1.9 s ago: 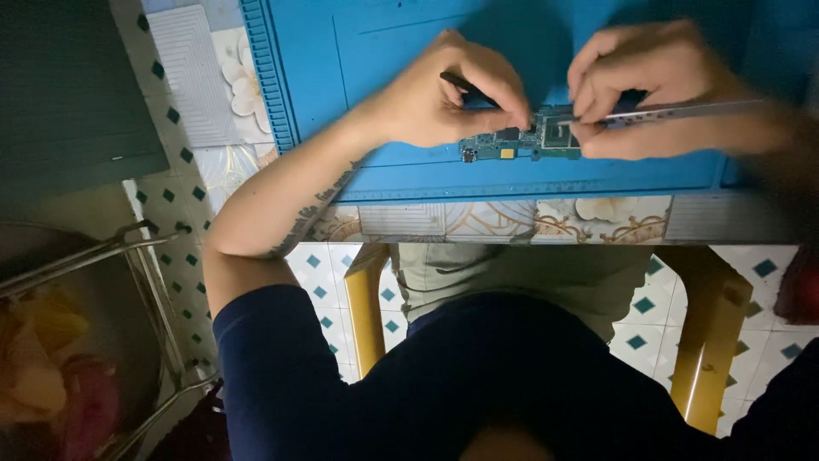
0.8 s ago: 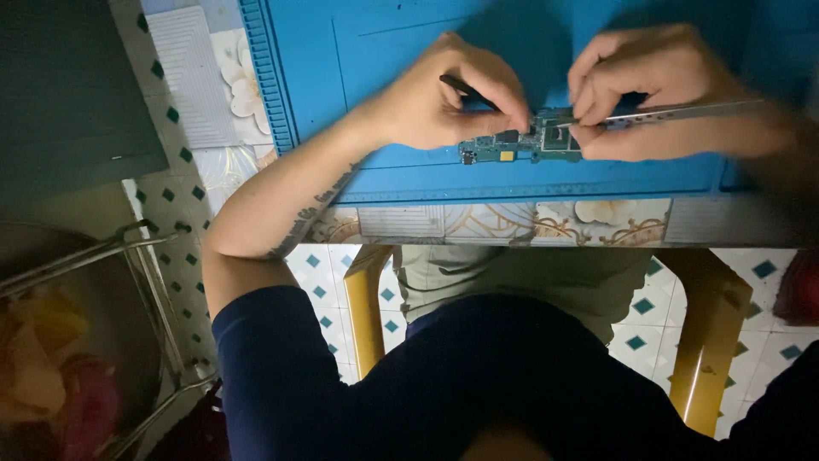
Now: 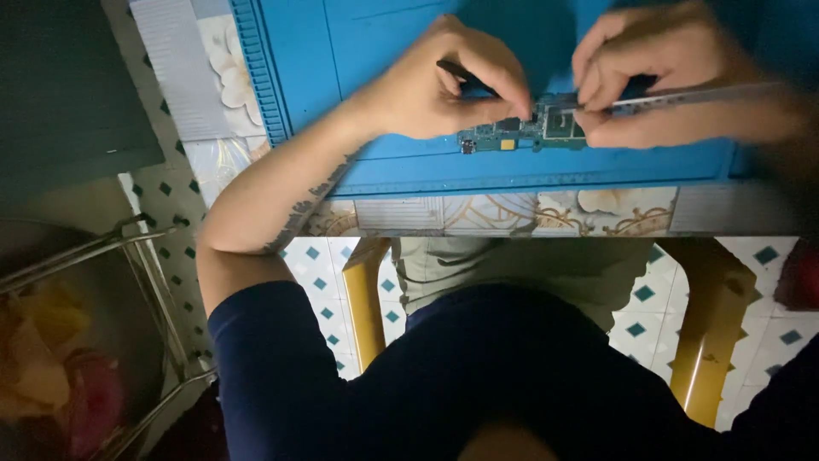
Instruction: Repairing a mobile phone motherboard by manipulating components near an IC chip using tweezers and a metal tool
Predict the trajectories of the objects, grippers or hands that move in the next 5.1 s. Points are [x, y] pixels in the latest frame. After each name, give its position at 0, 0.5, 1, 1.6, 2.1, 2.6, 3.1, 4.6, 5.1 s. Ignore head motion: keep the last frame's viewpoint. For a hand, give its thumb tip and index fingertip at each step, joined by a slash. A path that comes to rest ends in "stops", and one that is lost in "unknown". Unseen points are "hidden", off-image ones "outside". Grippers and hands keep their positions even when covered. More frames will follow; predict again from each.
right hand: [591, 136]/[598, 114] [584, 140]/[593, 114] [577, 129]/[595, 106] [583, 136]/[593, 114] [590, 141]/[597, 119] [587, 129]/[600, 108] [581, 132]/[597, 110] [588, 139]/[597, 117] [599, 121]/[598, 107]

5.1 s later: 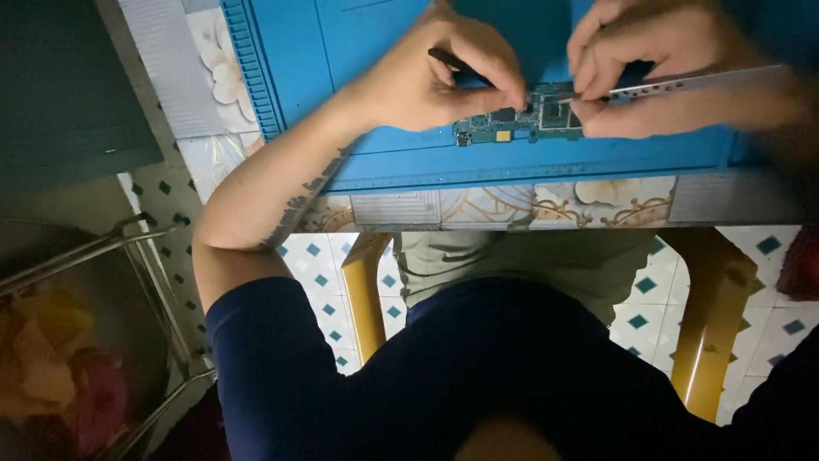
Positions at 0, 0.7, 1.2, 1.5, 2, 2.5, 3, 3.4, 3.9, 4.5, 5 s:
right hand: [596, 110]/[595, 97] [582, 121]/[590, 99] [582, 123]/[591, 97] [581, 129]/[593, 103] [581, 122]/[591, 100] [582, 130]/[590, 105] [571, 118]/[594, 96] [579, 122]/[592, 103] [578, 123]/[598, 104] [573, 118]/[589, 102] [588, 129]/[589, 103]

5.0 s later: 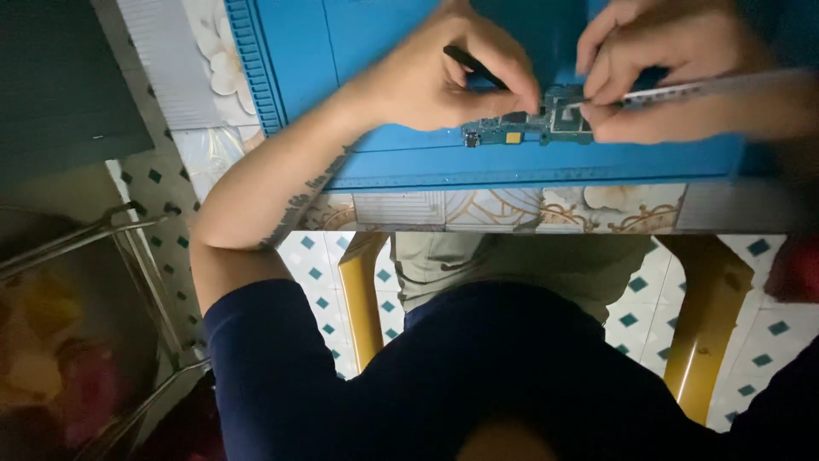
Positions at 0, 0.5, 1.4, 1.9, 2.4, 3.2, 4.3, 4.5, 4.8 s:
black tweezers: [488, 76] [489, 77] [487, 79] [489, 78] [489, 76] [491, 76] [485, 41] [489, 29] [491, 34]
silver perforated metal tweezers: [681, 90] [683, 85] [679, 103] [680, 97] [679, 96] [680, 88] [658, 43] [651, 43] [649, 46]
left hand: [533, 106]/[539, 112] [533, 103]/[540, 111] [531, 106]/[540, 112] [531, 106]/[540, 112] [537, 108]/[541, 112] [534, 112]/[541, 112] [534, 86]/[556, 56] [536, 79]/[553, 38] [538, 82]/[552, 57]
right hand: [600, 133]/[602, 107] [582, 112]/[604, 99] [582, 128]/[604, 112] [588, 129]/[606, 108] [586, 132]/[597, 111] [588, 122]/[606, 102] [581, 55]/[592, 23] [582, 37]/[584, 22] [581, 42]/[587, 21]

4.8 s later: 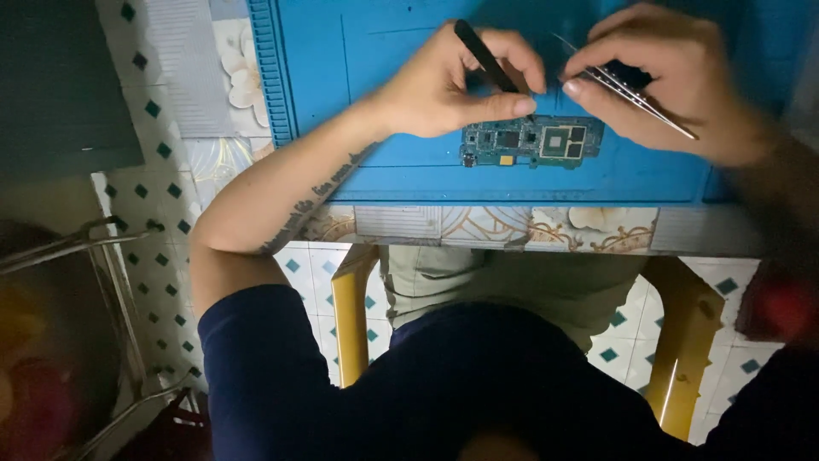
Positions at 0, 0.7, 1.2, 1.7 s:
black tweezers: [493, 68] [491, 73] [492, 79] [495, 88]
left hand: [533, 110]/[544, 90] [530, 115]/[544, 98] [530, 123]/[538, 106] [528, 138]/[532, 115]

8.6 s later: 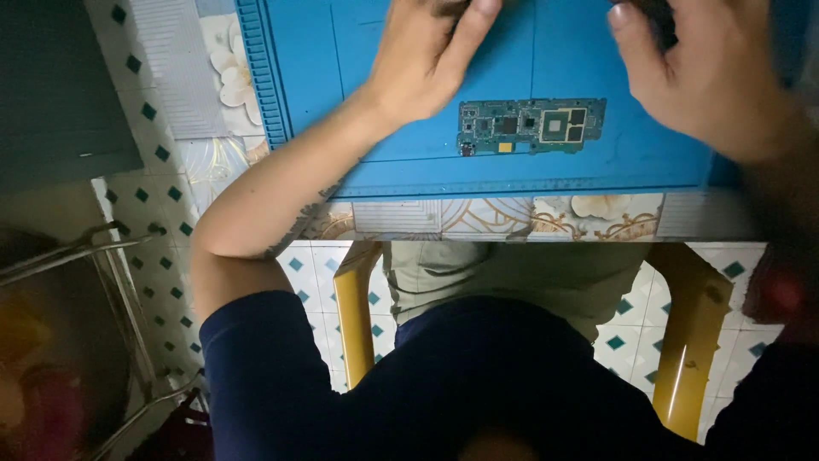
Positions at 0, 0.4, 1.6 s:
left hand: [484, 12]/[453, 55] [491, 21]/[490, 25] [517, 19]/[507, 26]

